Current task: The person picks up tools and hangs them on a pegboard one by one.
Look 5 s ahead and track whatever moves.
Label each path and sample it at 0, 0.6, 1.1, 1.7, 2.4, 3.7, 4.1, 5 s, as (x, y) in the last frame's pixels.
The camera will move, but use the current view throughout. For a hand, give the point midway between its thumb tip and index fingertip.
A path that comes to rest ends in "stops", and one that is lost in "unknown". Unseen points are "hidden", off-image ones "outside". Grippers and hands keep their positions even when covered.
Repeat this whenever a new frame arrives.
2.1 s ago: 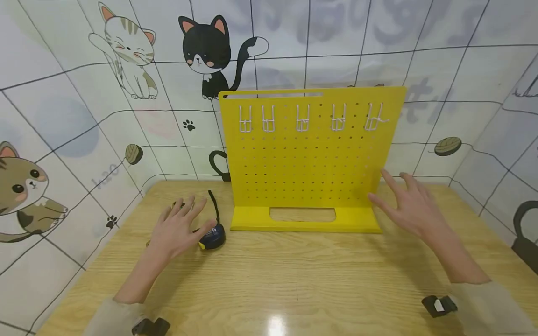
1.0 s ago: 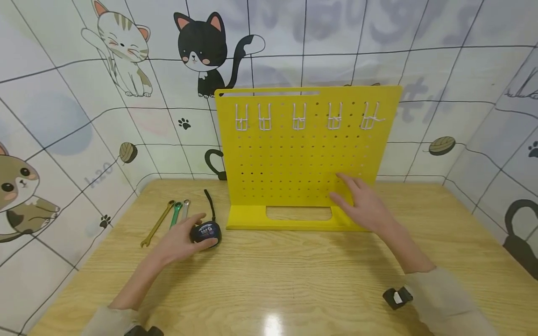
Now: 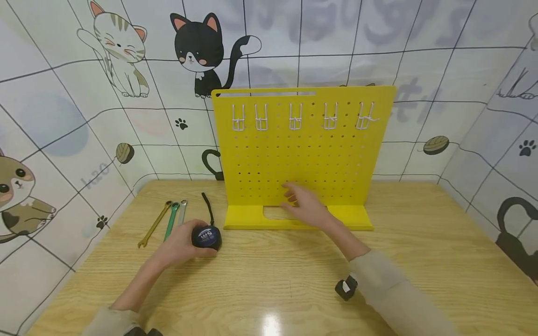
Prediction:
black tape measure with strap: (207, 237) (213, 239) (215, 240) (222, 240) (222, 241) (225, 216) (230, 209) (239, 202)
left hand: (215, 240) (221, 241) (224, 242) (231, 242) (231, 240) (232, 217) (237, 210) (246, 203)
right hand: (284, 195) (251, 204) (230, 214) (223, 215) (220, 203) (224, 176) (231, 167) (240, 158)

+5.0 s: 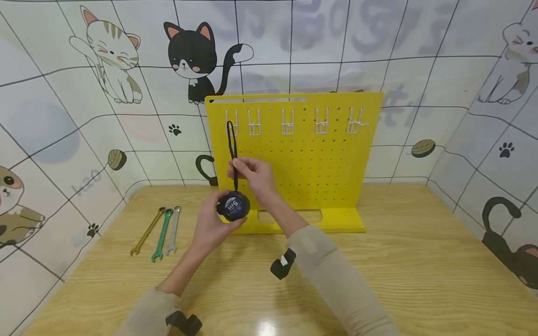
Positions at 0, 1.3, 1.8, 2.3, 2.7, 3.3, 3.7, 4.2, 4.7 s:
left hand: (241, 207) (241, 202) (241, 200) (240, 198) (240, 198) (235, 198) (228, 201) (218, 207) (203, 217)
right hand: (234, 162) (236, 160) (237, 161) (237, 161) (240, 163) (250, 168) (254, 173) (252, 183) (249, 193)

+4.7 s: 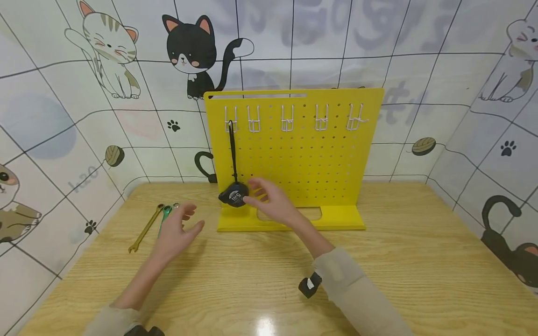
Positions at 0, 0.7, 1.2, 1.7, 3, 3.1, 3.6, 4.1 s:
silver wrench: (176, 207) (176, 207) (176, 207) (175, 225) (202, 229) (200, 229) (199, 232) (199, 222)
left hand: (202, 214) (182, 228) (176, 238) (173, 246) (195, 249) (196, 249) (204, 251) (212, 250)
right hand: (249, 191) (240, 199) (230, 204) (221, 208) (207, 224) (206, 226) (204, 227) (202, 222)

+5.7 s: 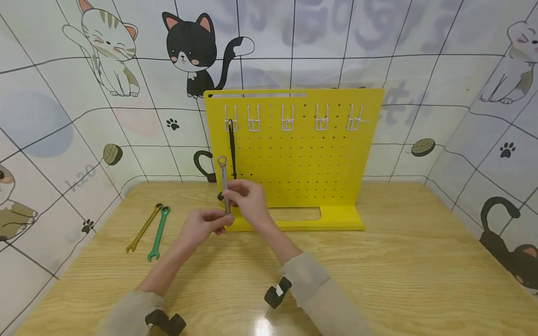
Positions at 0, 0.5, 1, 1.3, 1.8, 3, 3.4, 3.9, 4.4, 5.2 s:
silver wrench: (225, 188) (239, 175) (248, 160) (253, 154) (251, 154) (251, 150) stops
left hand: (235, 220) (247, 209) (255, 195) (258, 189) (258, 186) (259, 179) (258, 178) (254, 179) (250, 186) (227, 201)
right hand: (226, 190) (240, 176) (249, 160) (253, 153) (252, 151) (254, 150) (259, 154) (264, 156) (269, 163) (265, 181)

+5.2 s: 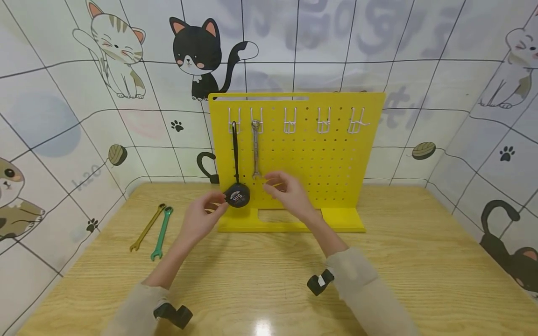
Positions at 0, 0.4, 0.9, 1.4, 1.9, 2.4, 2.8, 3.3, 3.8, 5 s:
green wrench: (162, 233) (162, 233) (162, 233) (162, 233) (164, 231) (168, 231) (169, 230) (182, 228) (198, 228) (208, 205)
left hand: (229, 201) (213, 209) (192, 217) (172, 227) (166, 240) (170, 248) (171, 248) (186, 245) (202, 247) (215, 236)
right hand: (267, 182) (259, 189) (248, 197) (238, 205) (230, 208) (222, 211) (213, 217) (201, 228) (198, 231) (209, 203)

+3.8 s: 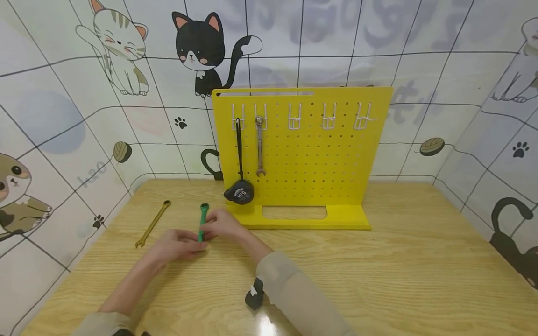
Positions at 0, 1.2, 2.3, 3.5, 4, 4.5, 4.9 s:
green wrench: (202, 226) (214, 205) (246, 182) (282, 164) (293, 155) stops
left hand: (206, 244) (219, 233) (250, 214) (288, 195) (297, 187) stops
right hand: (203, 228) (213, 200) (244, 180) (285, 161) (295, 152) stops

